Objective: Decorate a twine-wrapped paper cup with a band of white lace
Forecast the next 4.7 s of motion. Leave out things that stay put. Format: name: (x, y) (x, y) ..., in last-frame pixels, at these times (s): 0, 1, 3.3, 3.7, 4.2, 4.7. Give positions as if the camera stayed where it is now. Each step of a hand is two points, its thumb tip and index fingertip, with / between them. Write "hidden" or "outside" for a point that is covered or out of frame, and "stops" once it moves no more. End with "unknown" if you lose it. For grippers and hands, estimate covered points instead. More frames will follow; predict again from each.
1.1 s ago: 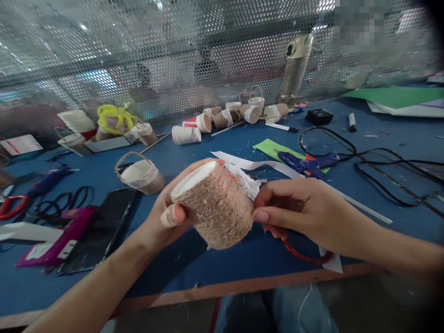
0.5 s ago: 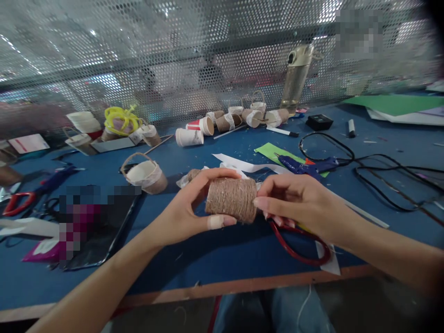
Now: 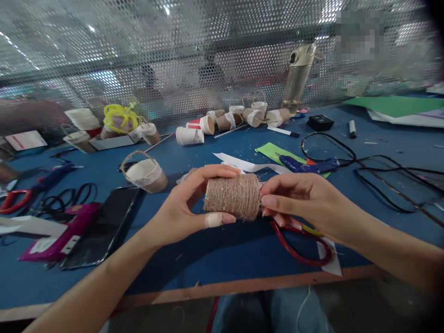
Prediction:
twine-wrapped paper cup: (233, 196) (202, 165) (192, 172) (183, 179) (197, 173) (181, 164)
white lace ribbon: (250, 183) (250, 183) (187, 146) (172, 134) (227, 143) (207, 159)
left hand: (233, 224)/(236, 180) (195, 171)/(195, 149) (168, 181)/(181, 173) (150, 181)/(181, 167) (202, 186)/(196, 147) (181, 166)/(183, 144)
right hand: (260, 204)/(261, 206) (278, 173)/(273, 174) (230, 139)/(230, 139) (218, 176)/(205, 178) (217, 139)/(221, 136) (284, 171)/(272, 170)

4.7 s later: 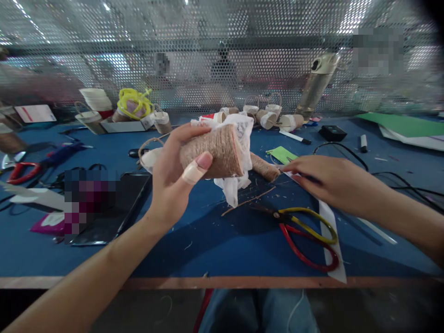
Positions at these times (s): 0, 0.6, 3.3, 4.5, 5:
twine-wrapped paper cup: (214, 154) (242, 183) (254, 233) (251, 230) (252, 206)
white lace ribbon: (239, 153) (236, 162) stops
blue hot glue gun: (318, 175) (317, 173) hidden (327, 167) (327, 167)
left hand: (215, 156)/(217, 135) (244, 189)/(248, 164) (254, 244)/(271, 208) (250, 242)/(268, 213) (245, 204)/(258, 184)
right hand: (300, 175)/(286, 172) (341, 177)/(323, 172) (273, 167)/(272, 176) (306, 171)/(302, 176) (282, 174)/(287, 187)

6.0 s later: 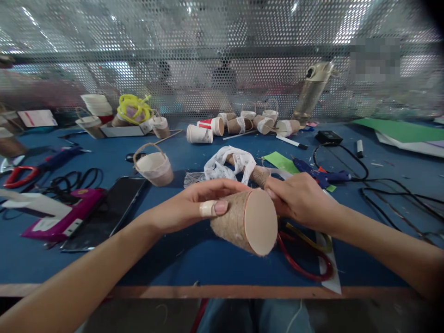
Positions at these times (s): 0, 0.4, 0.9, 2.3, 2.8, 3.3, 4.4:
twine-wrapped paper cup: (245, 220) (236, 195) (233, 185) (237, 209) (235, 197) (234, 188) (237, 193)
left hand: (232, 210)/(252, 193) (214, 187)/(235, 172) (208, 179)/(230, 162) (226, 213)/(242, 184) (226, 195)/(238, 177) (221, 183)/(233, 169) (238, 189)/(237, 177)
right hand: (266, 193)/(273, 202) (261, 196)/(274, 205) (265, 199)/(263, 201) (268, 190)/(256, 193) (275, 182)/(263, 181) (272, 202)/(284, 217) (255, 212)/(258, 206)

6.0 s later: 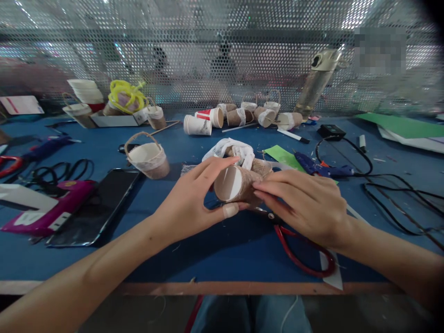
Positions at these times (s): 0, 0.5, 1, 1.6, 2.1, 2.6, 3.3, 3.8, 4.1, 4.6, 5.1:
twine-wrapped paper cup: (237, 185) (235, 185) (238, 188) (237, 189) (238, 190) (234, 179) (229, 180) (237, 192) (236, 188) (247, 211) (239, 195)
left hand: (243, 205)/(243, 162) (245, 205)/(242, 164) (246, 207)/(243, 165) (246, 208)/(243, 166) (245, 207)/(242, 167) (242, 193)/(232, 163) (235, 197)/(239, 162) (238, 208)/(257, 172) (237, 202)/(252, 170) (241, 217)/(264, 188) (234, 208)/(253, 176)
right hand: (262, 193)/(258, 190) (262, 195)/(263, 197) (266, 184)/(266, 189) (262, 193)/(261, 195) (267, 195)/(265, 200) (252, 209)/(254, 206) (261, 212)/(257, 207) (260, 200)/(259, 199) (259, 220)/(264, 221) (266, 191)/(262, 193) (265, 212)/(259, 211)

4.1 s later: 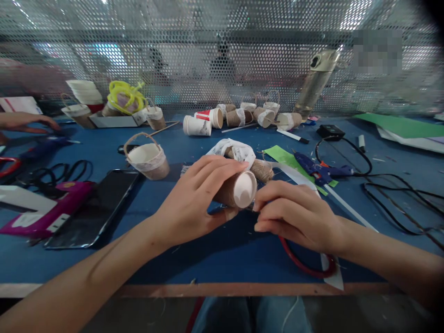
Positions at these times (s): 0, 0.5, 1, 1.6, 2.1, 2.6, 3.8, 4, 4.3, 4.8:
twine-wrapped paper cup: (237, 189) (248, 212) (239, 196) (227, 180) (248, 199) (234, 190) (230, 185) (235, 190) (235, 188) (224, 178)
left hand: (237, 202)/(252, 170) (241, 217)/(264, 189) (234, 208)/(253, 176) (240, 200)/(235, 154) (252, 228)/(264, 179) (245, 234)/(238, 159) (244, 209)/(252, 166) (248, 216)/(260, 172) (249, 218)/(255, 169) (241, 198)/(234, 158)
right hand: (259, 221)/(264, 221) (266, 191)/(262, 193) (265, 213)/(260, 212) (270, 183)/(266, 190) (240, 219)/(255, 217) (273, 166)/(261, 173) (296, 178)/(298, 210) (269, 180)/(278, 197) (267, 186)/(273, 201) (280, 194)/(273, 203)

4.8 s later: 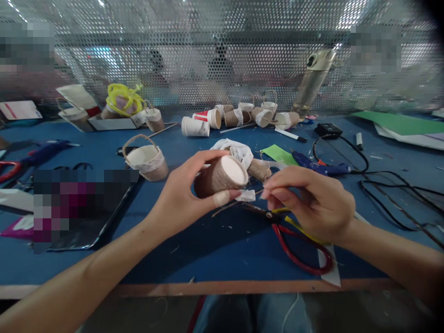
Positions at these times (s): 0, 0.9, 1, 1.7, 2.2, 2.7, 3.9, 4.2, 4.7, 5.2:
twine-wrapped paper cup: (221, 178) (223, 176) (225, 178) (210, 163) (230, 183) (230, 196) (231, 203) (191, 159) (222, 209) (231, 216)
white lace ribbon: (233, 150) (233, 150) (233, 150) (239, 168) (227, 154) stops
left hand: (238, 197)/(230, 158) (231, 193)/(221, 147) (233, 202)/(220, 148) (200, 148)/(203, 141) (243, 206)/(230, 160) (247, 224)/(244, 177) (244, 230)/(245, 172) (220, 173)/(200, 118) (238, 244)/(247, 186) (241, 254)/(250, 177)
right hand: (275, 192)/(268, 202) (244, 221)/(248, 186) (243, 224)/(244, 180) (249, 211)/(272, 220) (255, 189)/(258, 187) (262, 191)/(265, 179) (266, 196)/(259, 184) (271, 191)/(261, 183) (257, 190)/(253, 197) (251, 191)/(248, 192)

